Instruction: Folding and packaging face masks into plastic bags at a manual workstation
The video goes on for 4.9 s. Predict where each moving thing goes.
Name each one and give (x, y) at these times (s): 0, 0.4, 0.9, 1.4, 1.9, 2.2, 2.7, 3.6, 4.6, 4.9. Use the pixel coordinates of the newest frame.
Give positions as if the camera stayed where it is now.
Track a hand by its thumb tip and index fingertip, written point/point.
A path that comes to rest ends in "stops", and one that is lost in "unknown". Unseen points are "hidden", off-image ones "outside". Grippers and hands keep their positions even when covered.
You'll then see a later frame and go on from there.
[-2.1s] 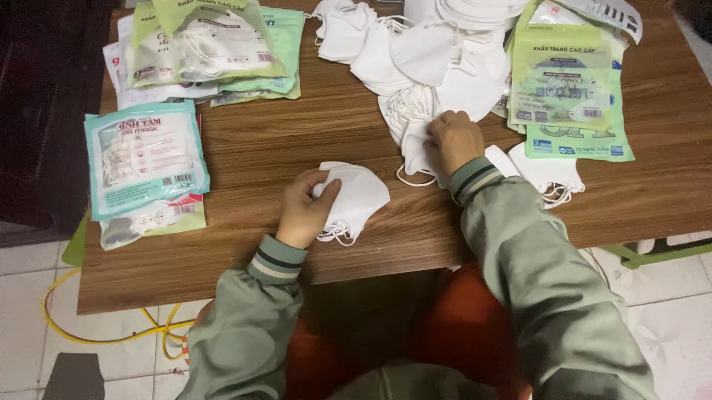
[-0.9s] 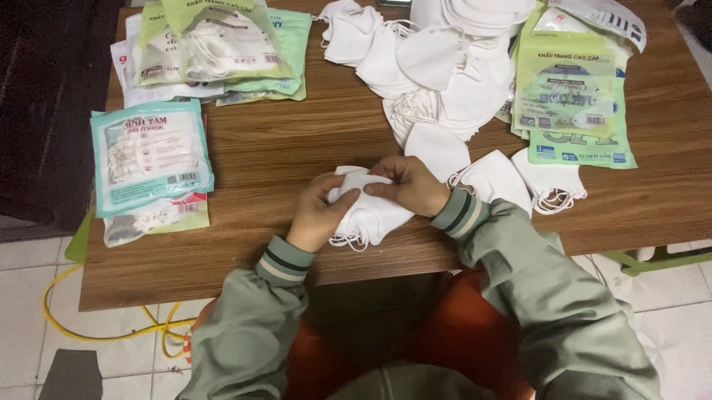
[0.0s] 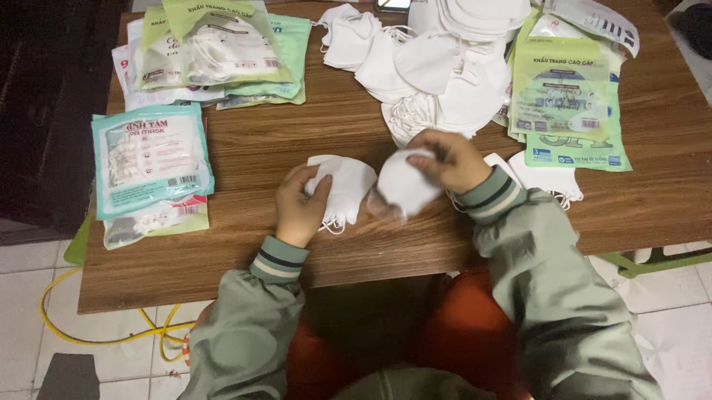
stack of white face masks: (343, 189) (345, 208) (337, 189) (355, 186) (366, 188) (359, 208) (350, 183) (349, 189) (343, 189) (348, 193)
white folded face mask: (406, 182) (374, 205) hidden hidden hidden hidden hidden hidden hidden hidden
left hand: (327, 177)/(324, 170) (345, 180)/(347, 178) (319, 172)/(314, 162) (319, 163)/(332, 171) (354, 166)/(353, 166) (357, 196)/(337, 157) (332, 167)/(335, 150) (333, 165)/(345, 151) (320, 161)/(347, 159) (329, 161)/(353, 159)
right hand: (412, 163)/(407, 154) (370, 185)/(367, 175) (371, 190)/(359, 160) (363, 203)/(360, 174) (372, 198)/(366, 173) (367, 214)/(364, 192) (395, 160)/(392, 130) (389, 180)/(379, 167) (372, 198)/(362, 189) (383, 186)/(372, 185)

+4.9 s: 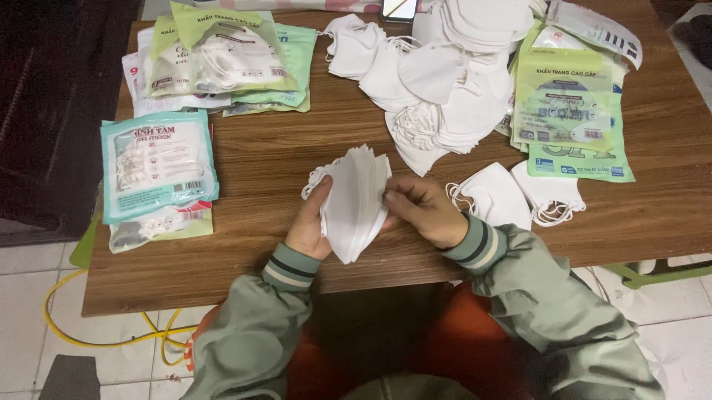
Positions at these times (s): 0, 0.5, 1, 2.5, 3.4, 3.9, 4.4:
right hand: (387, 196)/(376, 194) (389, 195)/(387, 161) (382, 201)/(374, 182) (389, 193)/(392, 147) (392, 194)/(386, 168) (385, 193)/(377, 170) (386, 192)/(384, 152)

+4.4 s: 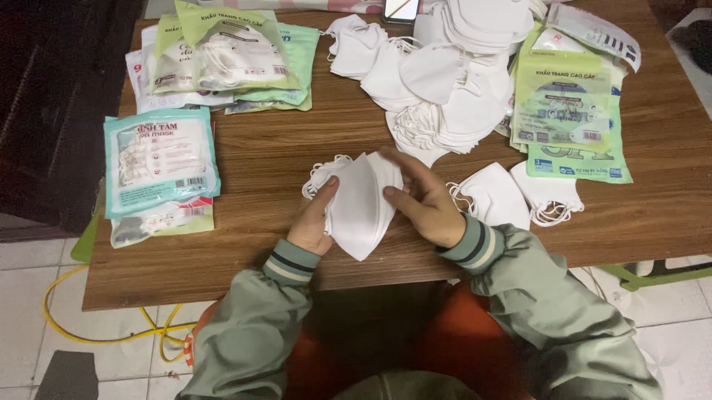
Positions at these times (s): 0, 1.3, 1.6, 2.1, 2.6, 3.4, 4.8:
stack of white face masks: (359, 203) (358, 193) (352, 189) (269, 140) (209, 134) (285, 128) (405, 209)
light green plastic mask bag: (564, 101) (564, 101) (564, 101) (564, 101) (569, 108) (363, 225) (301, 221)
left hand: (339, 173)/(349, 167) (365, 246)/(339, 180) (355, 218)/(334, 169) (289, 172)/(275, 144) (231, 164)/(224, 158) (293, 152)/(289, 145) (371, 233)/(344, 192)
right hand: (388, 190)/(386, 150) (376, 196)/(372, 176) (370, 197)/(366, 179) (535, 140)/(522, 131) (536, 149)/(538, 152) (364, 170)/(359, 164) (403, 207)/(407, 190)

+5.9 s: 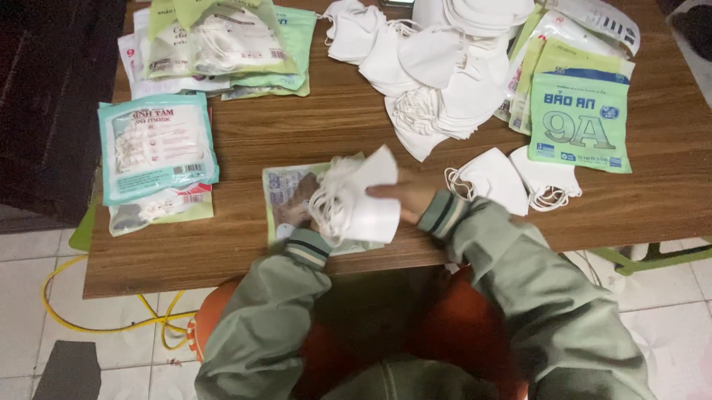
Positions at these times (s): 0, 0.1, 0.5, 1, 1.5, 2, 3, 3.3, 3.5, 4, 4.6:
stack of white face masks: (358, 200) (359, 201) (368, 193) (372, 191) (337, 182) (369, 247) (340, 183) (354, 163) (315, 153) (243, 119) hidden
light green plastic mask bag: (311, 206) (314, 204) (308, 201) (310, 197) (347, 182) (375, 234) (321, 167) (340, 152) (308, 141) (245, 100) (195, 120)
left hand: (355, 196)/(346, 181) (358, 195)/(347, 179) (347, 185)/(344, 173) (353, 190)/(350, 158) (397, 218)/(404, 197) (372, 204)/(369, 195) (298, 150)/(283, 138) (253, 128)/(190, 122) (157, 162)/(107, 164) (184, 176)/(138, 173) (252, 159)/(231, 151)
right hand: (360, 199)/(348, 175) (355, 195)/(349, 177) (363, 190)/(368, 177) (350, 190)/(358, 177) (389, 191)/(371, 193) (381, 184)/(376, 170) (352, 194)/(354, 174) (355, 167)/(360, 156) (330, 154)/(324, 140) (267, 119)/(300, 110) (419, 142)/(414, 127)

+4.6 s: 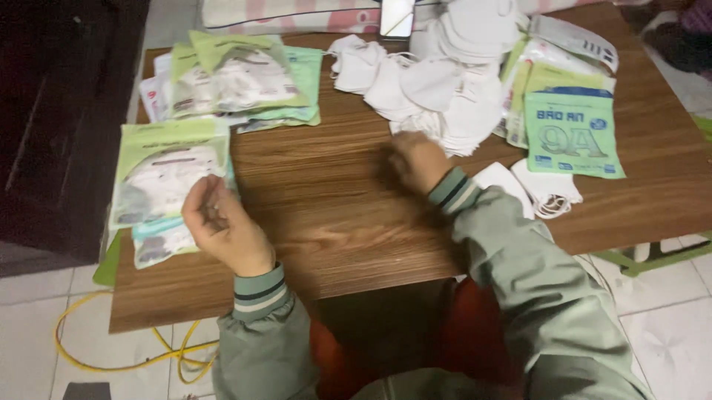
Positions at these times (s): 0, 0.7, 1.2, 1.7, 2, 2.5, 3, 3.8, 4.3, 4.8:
bunch of white face masks: (467, 122) (457, 110) (449, 110) (451, 87) (445, 113) (424, 164) (400, 145) stops
white folded face mask: hidden hidden hidden hidden hidden (418, 145) (385, 190) (345, 211) (352, 222) (336, 202)
left hand: (223, 191)/(202, 185) (294, 194)/(285, 179) (296, 198)/(287, 183) (296, 194)/(289, 181) (298, 194)/(288, 180) (304, 196)/(297, 182) (333, 191)/(330, 175) (318, 192)/(322, 187) (336, 204)/(342, 199) (315, 190)/(322, 180)
right hand: (391, 159)/(385, 144) (467, 131)/(447, 99) (461, 116)/(449, 101) (468, 96)/(467, 78) (467, 104)/(463, 83) (416, 160)/(417, 127) (386, 178)/(383, 166) (369, 197)/(351, 189) (362, 199)/(362, 191) (409, 153)/(415, 116)

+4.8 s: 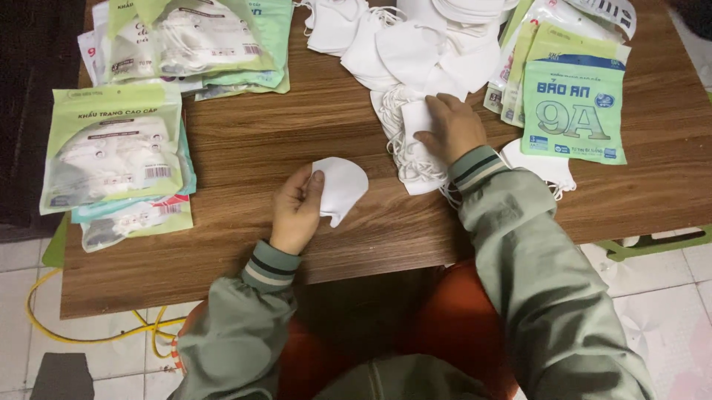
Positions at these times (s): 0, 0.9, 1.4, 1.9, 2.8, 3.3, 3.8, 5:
white folded face mask: (339, 188) (337, 200) (337, 203) (343, 190) (342, 191) (342, 191) (333, 182) (346, 193)
white folded face mask: (423, 124) (370, 207) (368, 210) hidden hidden hidden hidden hidden
left hand: (317, 174)/(325, 164) (338, 183)/(347, 176) (346, 187)/(359, 181) (319, 174)/(327, 169) (318, 173)/(325, 166) (315, 172)/(323, 167) (314, 170)/(320, 165) (325, 179)/(328, 172)
right hand: (418, 137)/(427, 97) (363, 189)/(362, 184) (359, 193)/(359, 188) (424, 131)/(436, 90) (425, 136)/(436, 116) (431, 134)/(436, 107) (439, 119)/(439, 107) (382, 148)/(386, 138)

